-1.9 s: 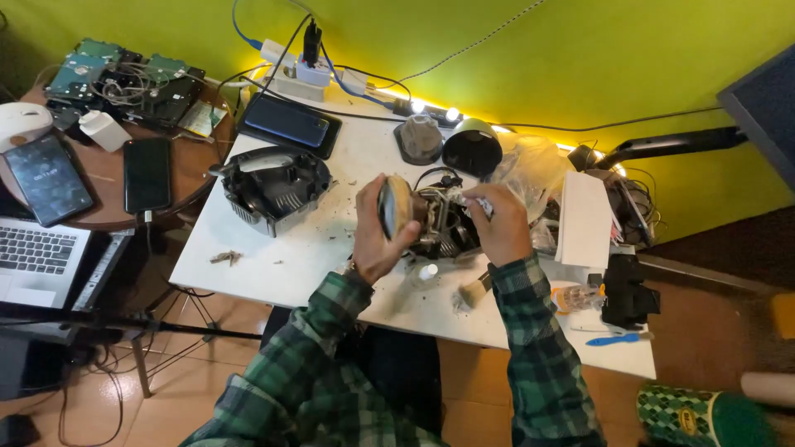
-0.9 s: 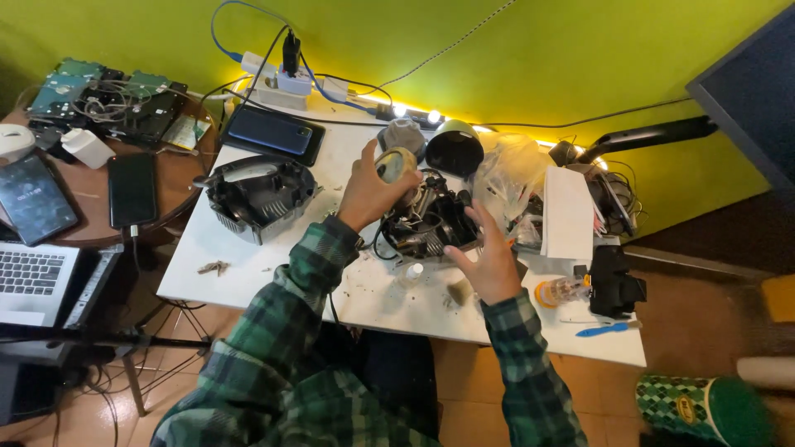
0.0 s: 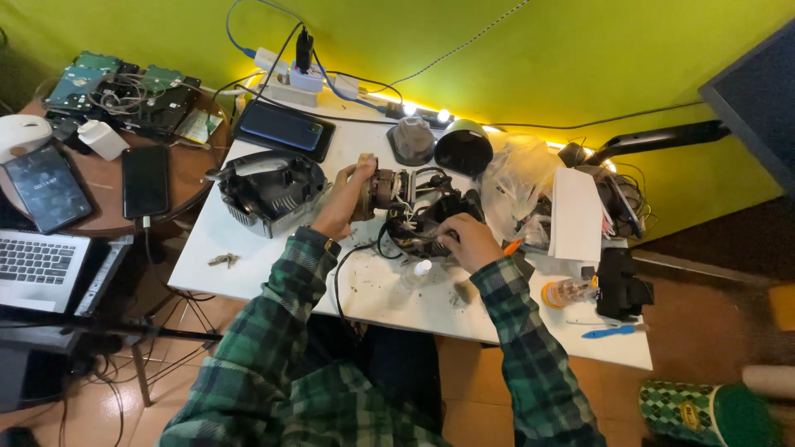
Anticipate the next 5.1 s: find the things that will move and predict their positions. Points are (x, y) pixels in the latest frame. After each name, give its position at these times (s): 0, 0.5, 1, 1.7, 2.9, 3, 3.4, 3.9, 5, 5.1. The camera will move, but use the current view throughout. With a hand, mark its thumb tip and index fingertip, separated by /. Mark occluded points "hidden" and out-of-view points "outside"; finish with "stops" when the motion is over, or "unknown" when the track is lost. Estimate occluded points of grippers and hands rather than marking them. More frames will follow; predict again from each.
round vacuum motor with tan fan rim: (380, 189) (380, 201) (380, 198) (392, 200) (397, 176) stops
silver and black vacuum housing half with wires: (432, 221) (441, 228) (439, 226) (444, 227) (442, 229) (441, 228) (439, 225) (452, 222) stops
left hand: (379, 155)/(358, 166) (377, 175)/(368, 174) (377, 174)/(366, 173) (400, 172)/(370, 176) (415, 259)/(421, 235) (415, 263)/(423, 236) (415, 250)/(398, 201) (433, 267)/(410, 200) (432, 251)/(411, 197) (435, 247)/(412, 196)
right hand: (442, 237)/(439, 234) (451, 264)/(449, 262) (445, 258)/(444, 256) (442, 266)/(450, 261) (436, 265)/(448, 252) (433, 265)/(448, 254) (426, 256)/(442, 253) (430, 264)/(436, 250) (440, 252)/(444, 237) (440, 252)/(443, 237)

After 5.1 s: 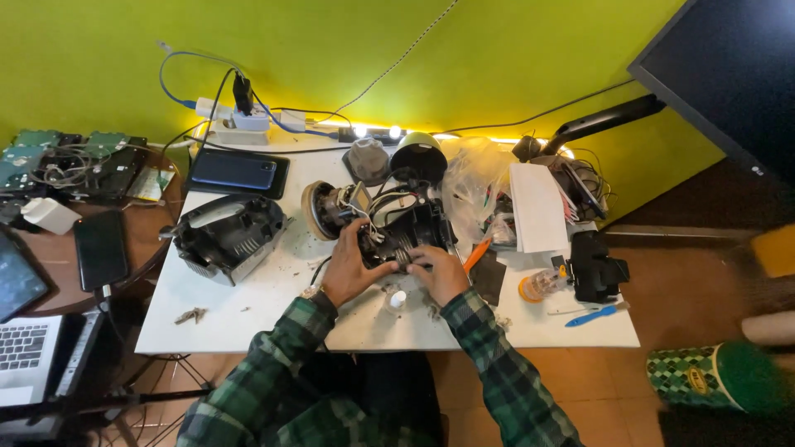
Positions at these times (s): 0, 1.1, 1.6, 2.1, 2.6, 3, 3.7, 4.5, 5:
left hand: (399, 265)/(368, 217) (400, 271)/(373, 220) (401, 271)/(374, 220) (401, 272)/(372, 218) (395, 268)/(364, 218) (399, 274)/(360, 226) (398, 276)/(359, 225) (359, 240)/(365, 231) (360, 233)/(368, 229)
right hand: (408, 268)/(409, 252) (407, 270)/(408, 256) (407, 272)/(406, 260) (406, 275)/(406, 262) (406, 274)/(409, 258) (405, 272)/(406, 260) (409, 281)/(407, 261) (411, 272)/(402, 242) (402, 251)/(407, 243)

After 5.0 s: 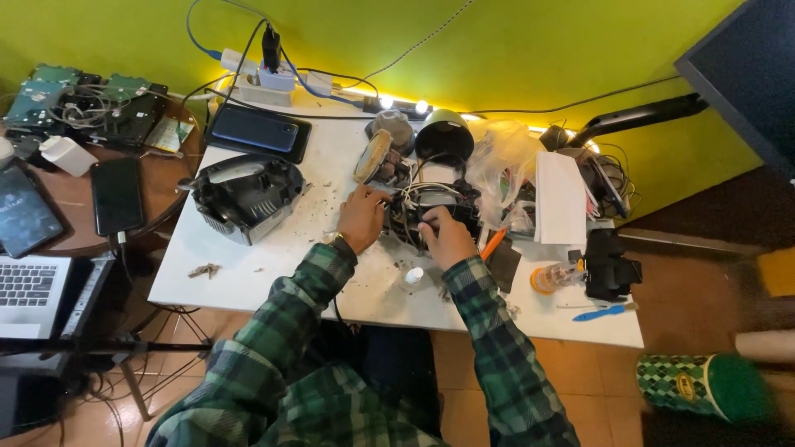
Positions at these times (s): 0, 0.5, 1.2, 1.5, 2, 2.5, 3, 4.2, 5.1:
silver and black vacuum housing half with wires: (431, 215) (433, 213) (432, 215) (433, 215) (431, 222) (431, 228) (429, 227) (432, 224) (402, 160)
left hand: (380, 204)/(387, 202) (386, 209)/(392, 198) (380, 207)/(391, 203) (386, 210)/(389, 200) (405, 215)/(389, 216) (392, 216)/(390, 216) (396, 212)/(389, 209) (394, 221)/(384, 211) (390, 203)/(398, 212)
right hand: (421, 226)/(427, 219) (418, 218)/(425, 208) (442, 219)/(445, 208) (427, 218)/(435, 208) (436, 177)/(434, 169) (432, 161)/(426, 157) (438, 166)/(438, 153) (439, 222)/(463, 208) (419, 219)/(422, 194)

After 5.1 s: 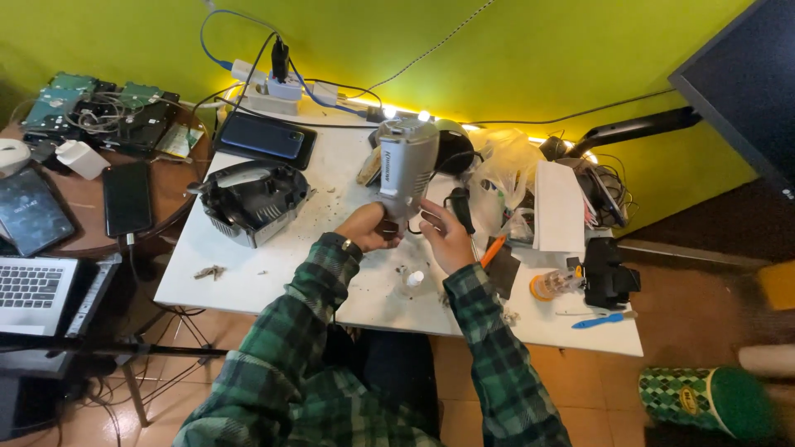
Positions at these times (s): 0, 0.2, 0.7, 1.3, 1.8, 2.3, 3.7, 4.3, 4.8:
silver and black vacuum housing half with wires: (405, 168) (385, 167) (382, 170) (398, 163) (378, 165) (373, 170) (433, 226) (436, 234) (430, 235)
left hand: (392, 209)/(400, 218) (385, 213)/(394, 217) (362, 198)/(378, 222) (396, 197)/(376, 179) (391, 172)/(350, 187) (399, 188)/(349, 190) (394, 219)/(382, 210) (392, 235)/(400, 219) (389, 216)/(397, 202)
right hand: (421, 225)/(424, 201) (406, 233)/(420, 198) (389, 224)/(408, 192) (405, 216)/(427, 192) (409, 218)/(421, 191) (416, 208)/(411, 189) (502, 194)/(469, 190) (461, 205)/(467, 194) (462, 212)/(459, 202)

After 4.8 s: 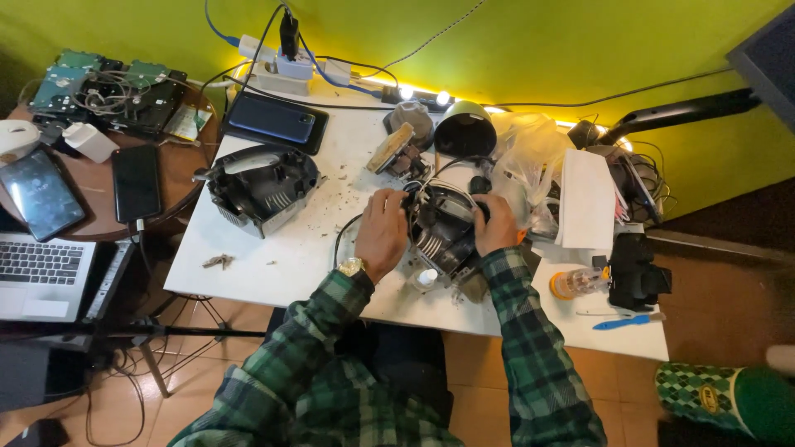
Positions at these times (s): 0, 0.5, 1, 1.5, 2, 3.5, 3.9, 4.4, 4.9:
left hand: (399, 210)/(408, 194) (431, 210)/(438, 188) (431, 221)/(439, 191) (428, 202)/(421, 161) (417, 197)/(422, 170) (417, 182)/(418, 181) (419, 184)/(416, 182) (416, 191)/(417, 189) (427, 171)/(421, 163)
right hand: (477, 205)/(475, 194) (476, 204)/(469, 195) (462, 208)/(469, 202) (476, 187)/(481, 175) (476, 185)/(480, 181) (444, 175)/(450, 172) (444, 179)/(450, 175) (446, 177)/(446, 174) (446, 172)/(447, 169)

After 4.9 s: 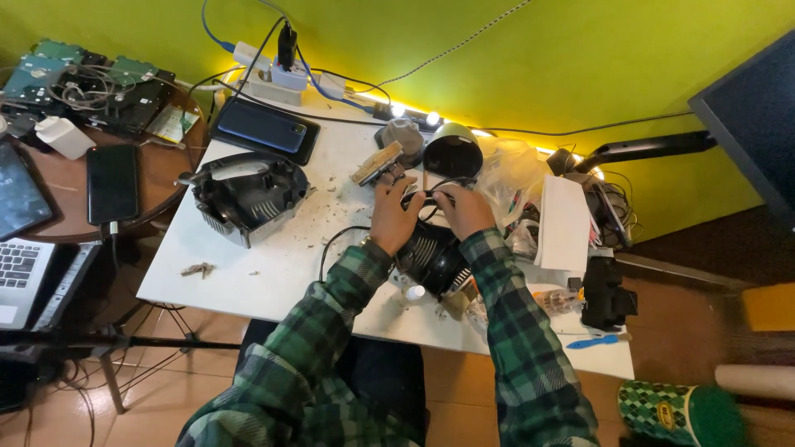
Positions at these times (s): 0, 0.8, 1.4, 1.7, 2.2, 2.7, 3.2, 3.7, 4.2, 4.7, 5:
left hand: (419, 189)/(413, 180) (424, 195)/(407, 194) (423, 193)/(428, 187) (423, 192)/(428, 186) (423, 190)/(433, 184) (426, 194)/(440, 189) (444, 202)/(450, 190) (442, 201)/(446, 198) (441, 194)/(450, 193) stops
right hand: (437, 191)/(437, 188) (430, 193)/(433, 189) (433, 194)/(434, 188) (433, 193)/(435, 187) (475, 196)/(475, 186) (461, 216)/(465, 204) (466, 202)/(462, 196) (466, 204)/(468, 201) (467, 199)/(465, 195) (466, 202)/(464, 198) (479, 200)/(480, 183)

